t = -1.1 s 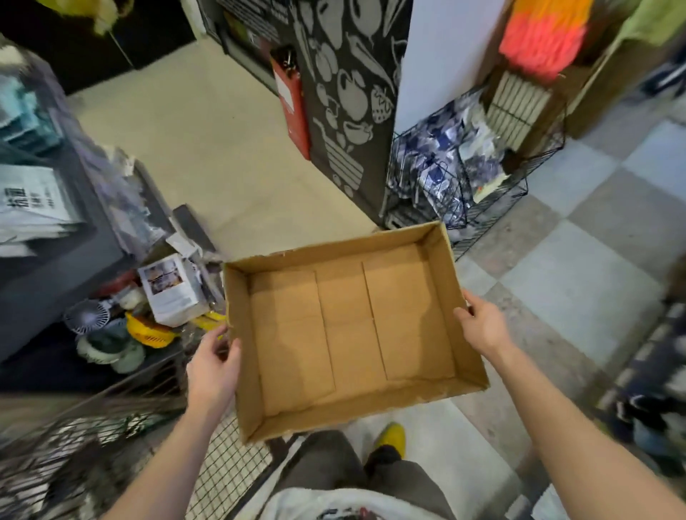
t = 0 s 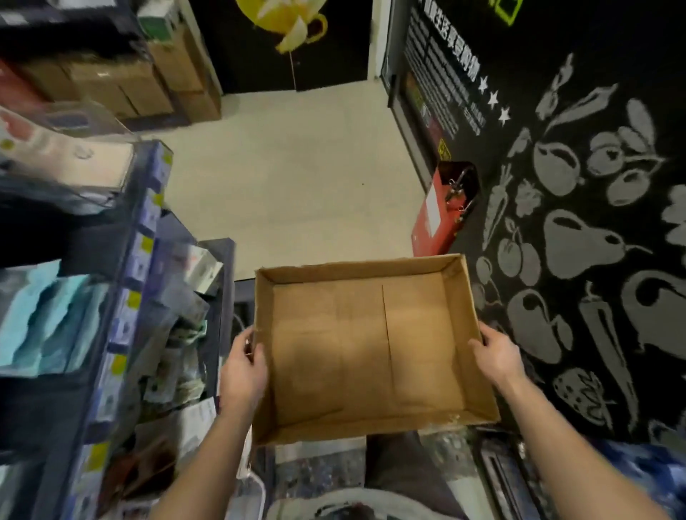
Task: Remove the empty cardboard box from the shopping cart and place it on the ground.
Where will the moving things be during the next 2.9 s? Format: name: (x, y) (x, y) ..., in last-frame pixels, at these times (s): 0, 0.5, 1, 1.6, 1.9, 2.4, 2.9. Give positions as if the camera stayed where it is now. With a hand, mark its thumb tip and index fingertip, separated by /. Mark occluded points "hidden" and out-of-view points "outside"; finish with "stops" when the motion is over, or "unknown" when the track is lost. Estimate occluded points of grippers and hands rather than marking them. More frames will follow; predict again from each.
empty open brown cardboard box: (370, 348) (325, 187) (284, 107) (209, 84) (178, 100) (181, 167) (203, 216)
left hand: (259, 344)/(252, 329) (240, 202)/(232, 196) (218, 126)/(211, 122) (165, 106)/(155, 112) (144, 126)/(134, 135) (167, 199)/(160, 205) (197, 247)/(191, 252)
right hand: (473, 337)/(474, 320) (394, 165)/(393, 157) (338, 81)/(341, 77) (237, 59)/(233, 60) (198, 71)/(193, 72) (187, 139)/(185, 140) (208, 190)/(205, 191)

